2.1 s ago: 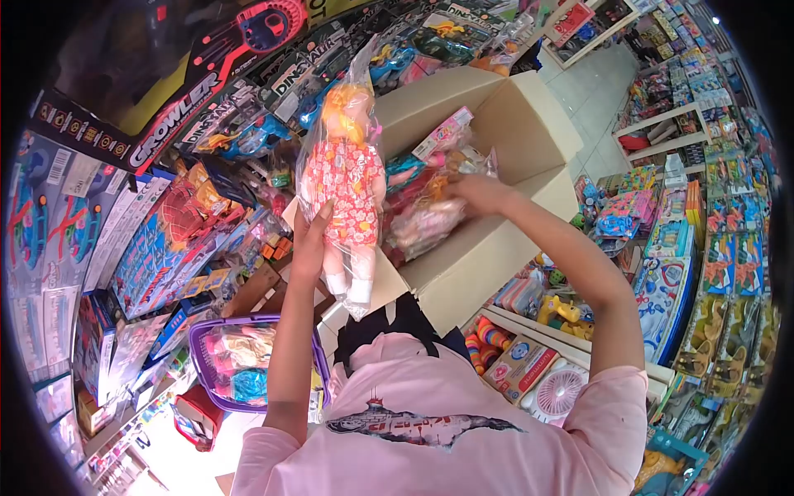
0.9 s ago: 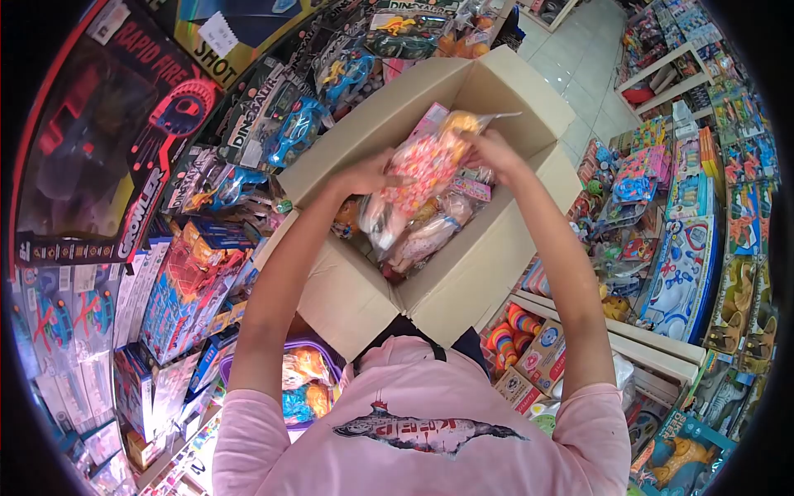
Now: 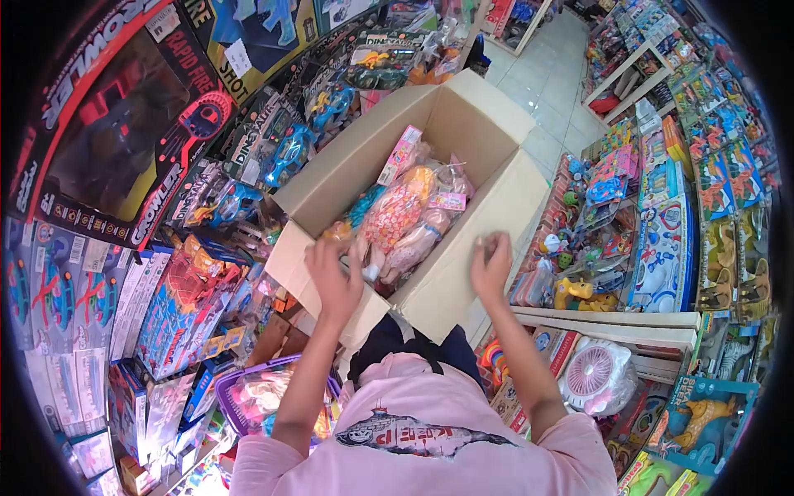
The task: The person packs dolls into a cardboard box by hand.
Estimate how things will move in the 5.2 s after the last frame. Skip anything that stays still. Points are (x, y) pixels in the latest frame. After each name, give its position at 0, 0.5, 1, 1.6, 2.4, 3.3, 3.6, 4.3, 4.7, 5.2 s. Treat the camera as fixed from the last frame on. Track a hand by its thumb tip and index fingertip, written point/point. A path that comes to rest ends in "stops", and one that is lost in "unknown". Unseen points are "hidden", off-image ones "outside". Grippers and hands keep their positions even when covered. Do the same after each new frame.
bagged doll in gold dress: (267, 391) (267, 391) (267, 391) (267, 391) (267, 391) (235, 412) (215, 413) (222, 422) (212, 413) (285, 401)
bagged doll in blue dress: (287, 424) (287, 424) (287, 424) (287, 424) (287, 424) (287, 424) (287, 424) (281, 432) (286, 448) (434, 428)
left hand: (353, 249)/(347, 249) (365, 333)/(363, 332) (368, 413)/(367, 412) (317, 443)/(316, 442) (239, 433)/(231, 427) (235, 452)/(209, 421) (221, 446)/(214, 431) (227, 453)/(225, 441) (217, 448)/(209, 428) (291, 446)/(288, 424)
right hand: (481, 240)/(489, 241) (454, 354)/(459, 352) (473, 420)/(471, 420) (441, 403)/(442, 397) (286, 415)/(278, 404) (240, 430)/(244, 428) (238, 442)/(237, 435) (274, 431)/(277, 423) (290, 451)/(293, 444) (452, 441)/(449, 431)

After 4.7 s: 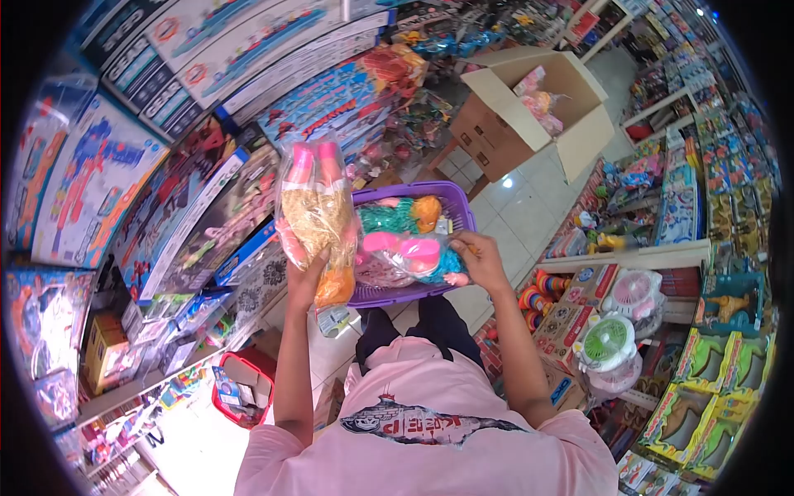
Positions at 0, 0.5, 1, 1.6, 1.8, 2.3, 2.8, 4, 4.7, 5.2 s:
bagged doll in gold dress: (318, 223) (434, 212) (539, 212) (575, 158) (566, 119) (531, 81) (499, 91) (586, 60) (541, 117) (551, 114)
bagged doll in blue dress: (428, 259) (571, 247) (609, 271) (624, 242) (637, 212) (623, 151) (600, 43) hidden (523, 92) (523, 92)
left hand: (326, 252)/(315, 233) (445, 248)/(436, 231) (556, 242)/(542, 222) (591, 182)/(575, 166) (580, 141)/(564, 128) (548, 91)/(535, 88) (530, 107)/(510, 104) (578, 84)/(567, 67) (543, 130)/(527, 113) (581, 123)/(576, 111)
right hand: (453, 244)/(453, 242) (589, 252)/(585, 243) (633, 284)/(622, 268) (633, 245)/(630, 240) (647, 213)/(647, 216) (634, 149)/(626, 146) (607, 60)/(602, 50) (608, 51)/(601, 30) (563, 123)/(546, 103) (594, 111)/(595, 104)

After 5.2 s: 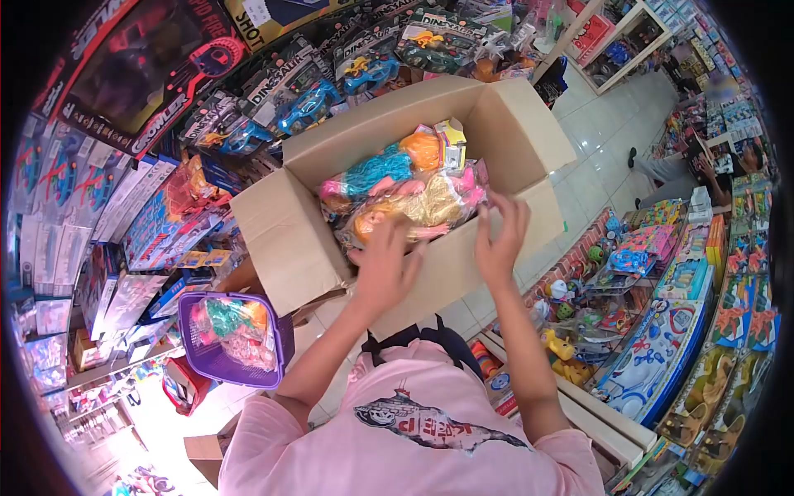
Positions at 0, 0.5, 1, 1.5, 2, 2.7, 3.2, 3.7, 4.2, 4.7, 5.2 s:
bagged doll in green dress: (226, 317) (226, 317) (226, 317) (226, 317) (226, 317) (218, 322) (182, 335) (165, 375) (181, 373) (188, 365) (237, 377)
bagged baby doll in red-flowered white outfit: (249, 351) (249, 351) (249, 351) (249, 351) (249, 351) (249, 351) (249, 351) (237, 345) (245, 343) (224, 344) (353, 363)
left hand: (417, 254)/(413, 230) (364, 355)/(363, 351) (304, 400)/(304, 400) (246, 388)/(250, 387) (191, 358)/(184, 348) (206, 350)/(201, 338) (173, 366)/(165, 347) (164, 382)/(165, 371) (180, 382)/(181, 373) (183, 378)/(186, 365) (230, 393)/(228, 373)
right hand: (481, 217)/(487, 202) (445, 374)/(452, 369) (435, 403)/(438, 403) (361, 366)/(363, 364) (223, 345)/(217, 335) (225, 326)/(220, 322) (180, 338)/(182, 338) (227, 360)/(231, 337) (239, 365)/(253, 336) (227, 375)/(246, 358) (356, 412)/(361, 388)

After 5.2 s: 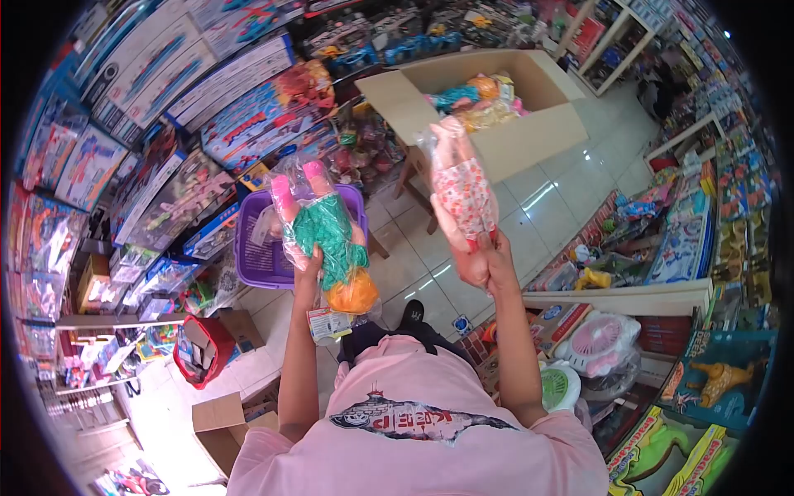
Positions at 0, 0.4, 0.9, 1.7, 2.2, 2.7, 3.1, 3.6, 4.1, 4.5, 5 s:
bagged doll in green dress: (326, 238) (387, 199) (435, 105) (450, 81) (457, 83) (503, 56) (542, 72) (514, 95) (518, 95) (526, 95) (526, 95)
bagged baby doll in red-flowered white outfit: (463, 201) (535, 221) (560, 161) (523, 94) (512, 113) (533, 81) hidden hidden hidden hidden hidden
left hand: (317, 250)/(314, 236) (383, 212)/(377, 198) (430, 110)/(430, 112) (454, 72)/(457, 79) (462, 74)/(453, 83) (512, 53)/(497, 57) (545, 75)/(525, 75) (517, 97)/(503, 95) (512, 102)/(496, 99) (531, 114)/(524, 112) (503, 294)/(497, 299)
right hand: (476, 234)/(473, 222) (553, 249)/(549, 235) (578, 175)/(580, 175) (533, 92)/(533, 84) (520, 124)/(520, 126) (529, 76)/(520, 77) (560, 62)/(552, 62) (520, 94)/(520, 96) (525, 89)/(524, 88) (559, 89)/(557, 82) (545, 214)/(543, 211)

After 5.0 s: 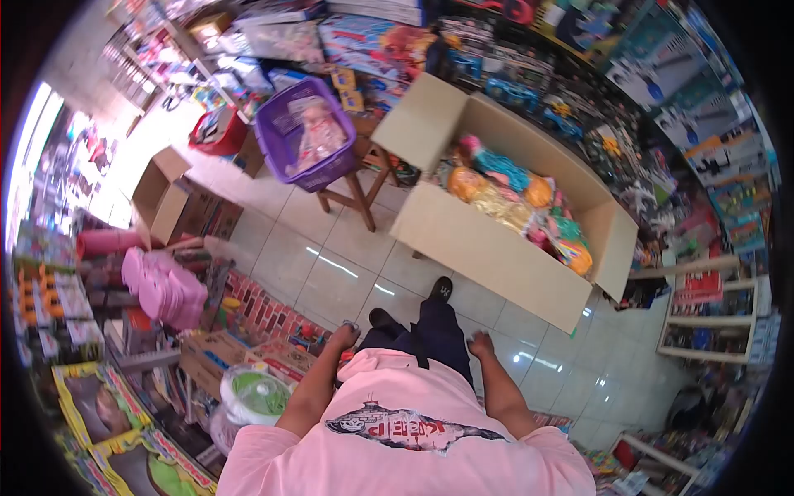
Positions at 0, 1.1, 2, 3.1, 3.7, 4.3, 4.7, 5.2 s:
bagged baby doll in red-flowered outfit with header card: (321, 131) (321, 131) (321, 131) (320, 125) (299, 107) (295, 138) (358, 169) (507, 242)
bagged baby doll in blue-flowered outfit: (306, 154) (306, 154) (306, 154) (310, 150) (281, 117) (267, 135) (289, 128) (358, 127)
left hand: (361, 333)/(355, 331) (281, 325)/(286, 328) (241, 189)/(244, 193) (319, 140)/(299, 151) (282, 118)/(280, 126) (259, 149)/(271, 134) (279, 147)/(293, 128) (340, 144)/(345, 125)
right hand: (467, 341)/(472, 337) (326, 234)/(329, 235) (362, 152)/(368, 147) (316, 148)/(336, 129) (297, 119)/(311, 122) (276, 159)/(312, 141) (336, 204)/(373, 182) (510, 277)/(527, 243)

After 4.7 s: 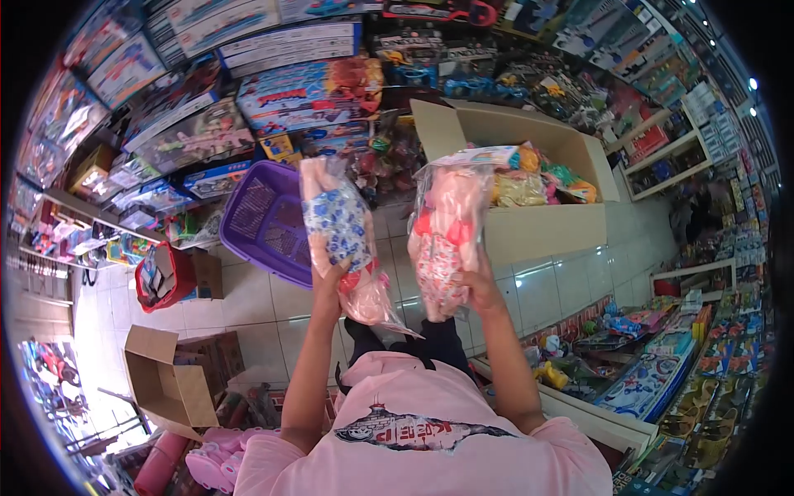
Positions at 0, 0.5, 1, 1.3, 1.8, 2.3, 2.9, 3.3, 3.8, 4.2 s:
bagged baby doll in red-flowered outfit with header card: (449, 236) (576, 220) (572, 131) (519, 147) (504, 157) (564, 150) stops
bagged baby doll in blue-flowered outfit: (342, 236) (409, 196) (435, 170) (416, 162) (422, 167) (559, 135) (549, 177) (533, 183) (531, 184) (559, 184)
left hand: (348, 263)/(330, 232) (416, 221)/(391, 198) (446, 182)/(408, 165) (429, 172)/(391, 161) (439, 178)/(399, 173) (551, 160)/(547, 130) (536, 180)/(529, 144) (512, 195)/(495, 171) (512, 194)/(501, 170) (546, 234)/(545, 209)
right hand: (458, 278)/(457, 237) (593, 242)/(579, 211) (577, 167)/(579, 139) (533, 163)/(520, 138) (499, 186)/(483, 153) (599, 124)/(581, 100) (566, 191)/(556, 167) (556, 190)/(549, 174) (548, 188)/(542, 174) (589, 210)/(595, 190)

